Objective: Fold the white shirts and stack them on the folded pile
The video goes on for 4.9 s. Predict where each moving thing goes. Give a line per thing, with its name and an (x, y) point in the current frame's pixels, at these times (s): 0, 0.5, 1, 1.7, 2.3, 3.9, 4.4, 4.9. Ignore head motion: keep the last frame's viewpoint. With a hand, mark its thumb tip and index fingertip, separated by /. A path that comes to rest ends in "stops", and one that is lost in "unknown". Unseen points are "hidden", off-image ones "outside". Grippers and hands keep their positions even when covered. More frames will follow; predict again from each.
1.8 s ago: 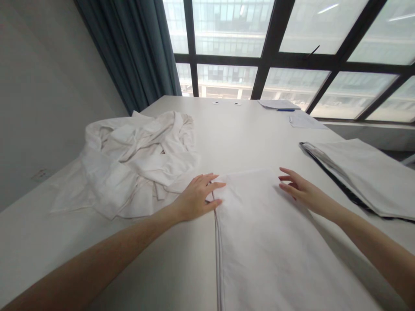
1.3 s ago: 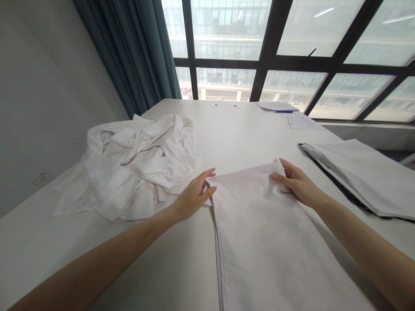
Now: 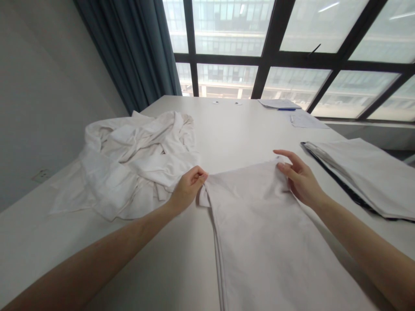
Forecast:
folded white shirt: (272, 235) (272, 235) (273, 236) (273, 236) (260, 234) (385, 159) (389, 163) (410, 167)
left hand: (208, 174)/(205, 181) (209, 176)/(206, 181) (211, 178)/(205, 179) (217, 186)/(213, 189) (212, 179)/(208, 181) (214, 180)/(215, 176) stops
right hand: (277, 164)/(273, 155) (277, 164)/(275, 170) (276, 162)/(278, 162) (274, 170)/(274, 174) (265, 174)/(261, 175) (380, 140)/(376, 140) (399, 169)/outside (373, 173)/(375, 167)

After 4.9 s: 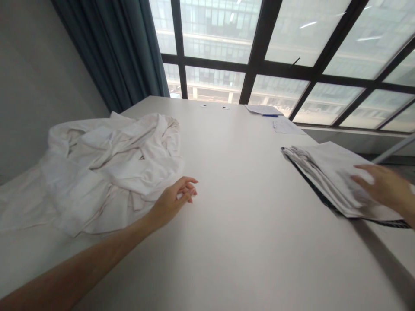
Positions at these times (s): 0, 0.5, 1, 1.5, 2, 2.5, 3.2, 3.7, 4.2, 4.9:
loose white button-up shirt: (125, 162) (125, 162) (125, 162) (127, 166) (123, 165) (132, 165) (132, 166) (139, 156) (181, 159) (177, 162)
left hand: (194, 190)/(196, 185) (197, 198)/(203, 196) (144, 156)/(139, 150) (115, 156)/(114, 150) (111, 133)/(121, 122) (131, 137)/(140, 126) (134, 150)/(133, 130) (104, 118)/(92, 95) (183, 169)/(180, 145) (154, 155)/(141, 131)
right hand: (339, 177)/(341, 172) (303, 187)/(302, 178) (235, 194)/(226, 185) (236, 195)/(228, 188) (236, 195)/(227, 188) (236, 194)/(227, 187) (163, 200)/(161, 192) (240, 142)/(236, 139) (299, 140)/(297, 142) (223, 166)/(217, 163)

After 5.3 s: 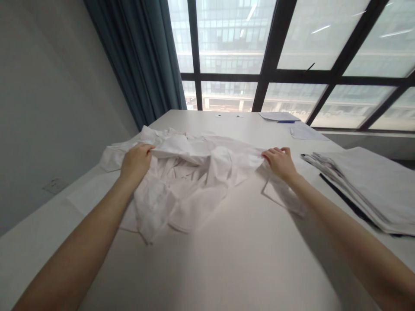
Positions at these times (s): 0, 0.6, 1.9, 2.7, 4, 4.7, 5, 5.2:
loose white button-up shirt: (204, 173) (210, 177) (217, 171) (217, 167) stops
left hand: (151, 151)/(157, 147) (175, 157)/(178, 142) (213, 211)/(214, 186) (205, 185)/(205, 192) (190, 178)/(193, 167) (207, 191)/(218, 185) (206, 185)/(208, 187) (215, 196)/(218, 197)
right hand: (266, 156)/(261, 157) (270, 165)/(265, 152) (251, 187)/(246, 178) (238, 205)/(232, 184) (243, 204)/(230, 192) (243, 207)/(227, 195) (240, 209)/(229, 192) (237, 212)/(231, 188)

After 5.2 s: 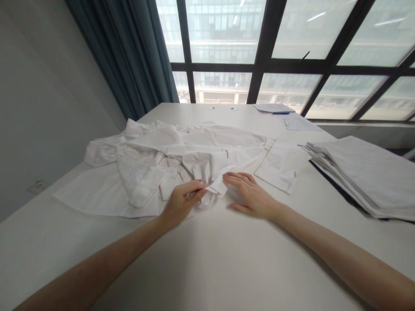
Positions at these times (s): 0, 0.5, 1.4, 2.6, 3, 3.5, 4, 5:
loose white button-up shirt: (211, 161) (213, 164) (235, 196) (232, 197) (231, 200) (226, 197) (223, 195) (219, 195)
left hand: (206, 190)/(209, 191) (215, 211)/(219, 189) unknown
right hand: (229, 205)/(223, 181) (251, 176)/(246, 177) (291, 176)/(285, 175) (313, 181)/(305, 175) (310, 187)/(306, 186) (249, 228)/(236, 218) (239, 269)/(216, 245) (310, 151)/(310, 154)

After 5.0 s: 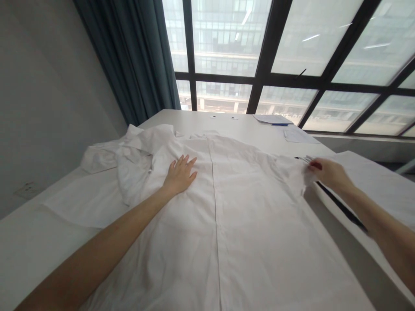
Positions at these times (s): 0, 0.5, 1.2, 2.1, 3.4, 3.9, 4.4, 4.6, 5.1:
left hand: (194, 171)/(194, 159) (196, 176)/(199, 165) (207, 170)/(204, 160) (205, 215)/(204, 195) (215, 297)/(225, 296) (214, 292)/(221, 291) (216, 298)/(234, 274) outside/(237, 291) outside/(237, 300)

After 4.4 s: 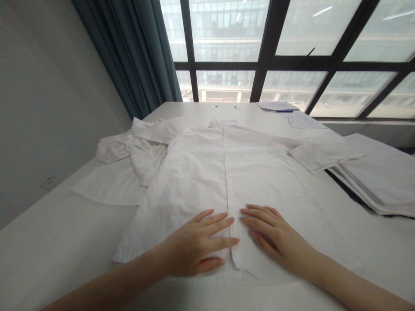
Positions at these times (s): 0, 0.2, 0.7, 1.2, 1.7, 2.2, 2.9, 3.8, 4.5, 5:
left hand: (223, 262)/(238, 244) (223, 272)/(241, 257) (222, 274)/(241, 263) (222, 274)/(240, 263) (222, 275)/(241, 263) (221, 275)/(240, 263) (223, 280)/(243, 267) (181, 158)/(182, 149) (171, 150)/(168, 153) (172, 159)/(165, 155)
right hand: (253, 234)/(239, 222) (252, 232)/(237, 214) (227, 182)/(221, 170) (221, 162)/(219, 154) (221, 152)/(220, 145) (236, 149)/(234, 145) (244, 173)/(239, 164) (247, 175)/(242, 166) stops

